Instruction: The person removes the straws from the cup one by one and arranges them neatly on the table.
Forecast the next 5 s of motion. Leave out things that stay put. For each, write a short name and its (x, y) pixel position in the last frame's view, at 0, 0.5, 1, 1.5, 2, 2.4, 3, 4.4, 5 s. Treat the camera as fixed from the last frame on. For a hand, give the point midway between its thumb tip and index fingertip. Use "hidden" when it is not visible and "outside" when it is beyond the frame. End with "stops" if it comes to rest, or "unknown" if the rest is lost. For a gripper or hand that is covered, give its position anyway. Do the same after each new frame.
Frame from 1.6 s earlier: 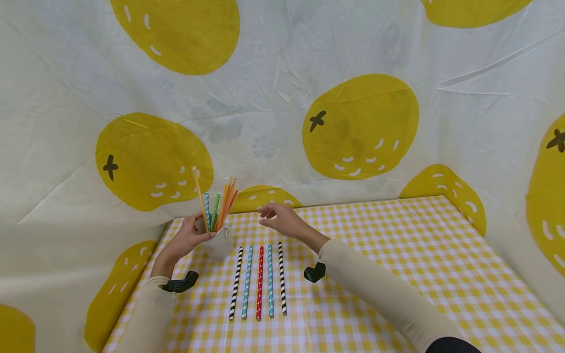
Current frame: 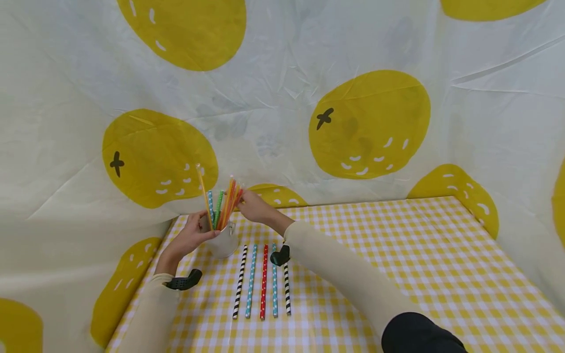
green patterned paper straw: (217, 218) (218, 219) (221, 214) (230, 197) (244, 177) (255, 173) (283, 187) (300, 240) (300, 262)
right hand: (234, 200) (233, 206) (241, 197) (250, 180) (266, 162) (279, 158) (294, 165) (301, 215) (298, 235)

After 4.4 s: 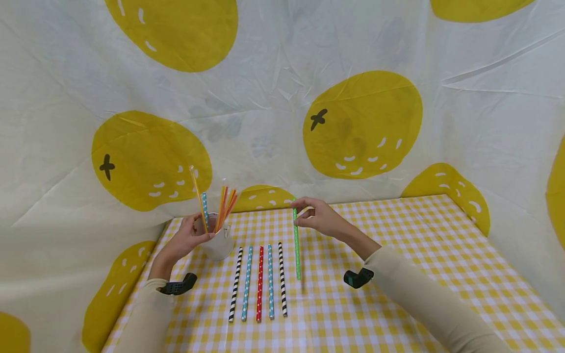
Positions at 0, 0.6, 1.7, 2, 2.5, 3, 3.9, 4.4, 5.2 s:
green patterned paper straw: (297, 241) (296, 263) (294, 276) stops
right hand: (297, 216) (294, 236) (293, 253) (292, 255) (292, 255) (290, 249) (263, 225) (249, 209) (230, 208)

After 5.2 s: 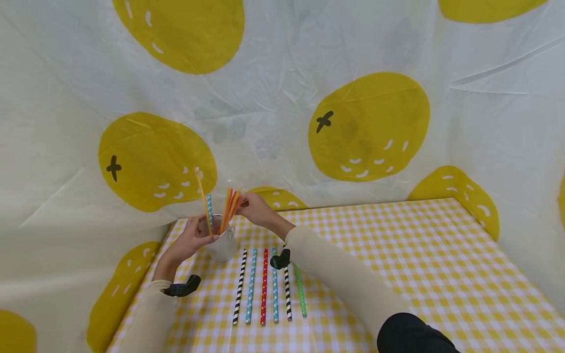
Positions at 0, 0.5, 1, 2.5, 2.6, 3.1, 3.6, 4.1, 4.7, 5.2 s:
light blue patterned paper straw: (211, 219) (211, 219) (211, 219) (222, 213) (222, 210) (230, 198) (243, 196) (264, 196) (291, 209) (304, 222)
right hand: (234, 210) (236, 208) (223, 206) (233, 197) (233, 196) (242, 185) (258, 178) (275, 181) (293, 191) (302, 205)

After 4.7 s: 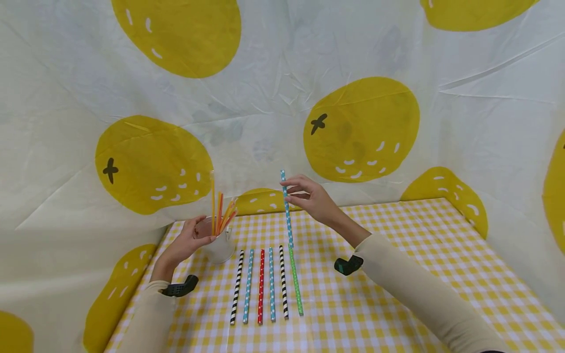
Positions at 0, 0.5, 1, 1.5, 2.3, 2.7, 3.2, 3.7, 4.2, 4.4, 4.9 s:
light blue patterned paper straw: (287, 209) (300, 221) (304, 239) (307, 257) (307, 273) stops
right hand: (289, 192) (298, 205) (301, 221) (304, 239) (306, 255) (305, 259) (304, 258) (304, 254) (291, 241) (284, 234) (266, 226)

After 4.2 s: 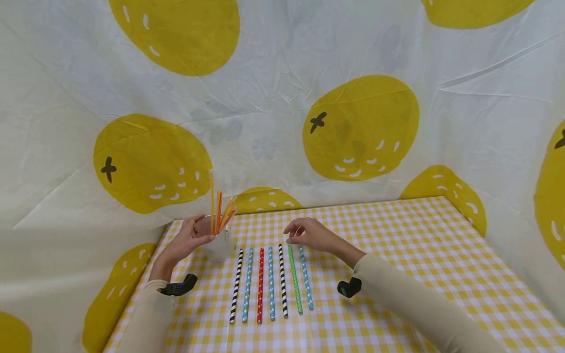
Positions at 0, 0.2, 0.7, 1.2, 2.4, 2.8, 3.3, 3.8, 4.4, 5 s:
coral red plastic straw: (225, 221) (225, 221) (225, 221) (225, 221) (227, 218) (229, 213) (242, 198) (260, 188) (288, 192) (311, 209)
right hand: (291, 239) (283, 233) (266, 225) (251, 220) (236, 216) (242, 207) (256, 190) (277, 176) (304, 169) (321, 180)

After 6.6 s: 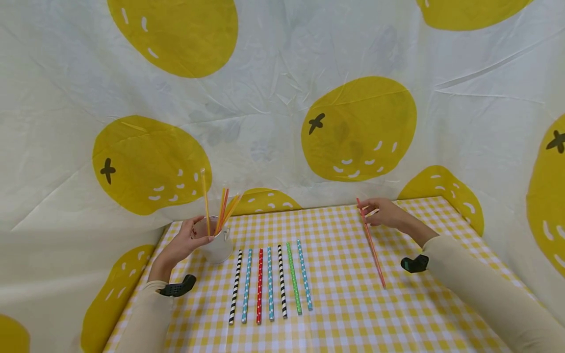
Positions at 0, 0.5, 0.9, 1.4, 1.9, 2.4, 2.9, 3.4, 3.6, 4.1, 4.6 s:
right hand: (367, 214) (370, 222) (367, 225) (368, 227) (359, 214) (334, 202) (312, 204) (295, 206) (289, 209) (273, 212) (257, 217)

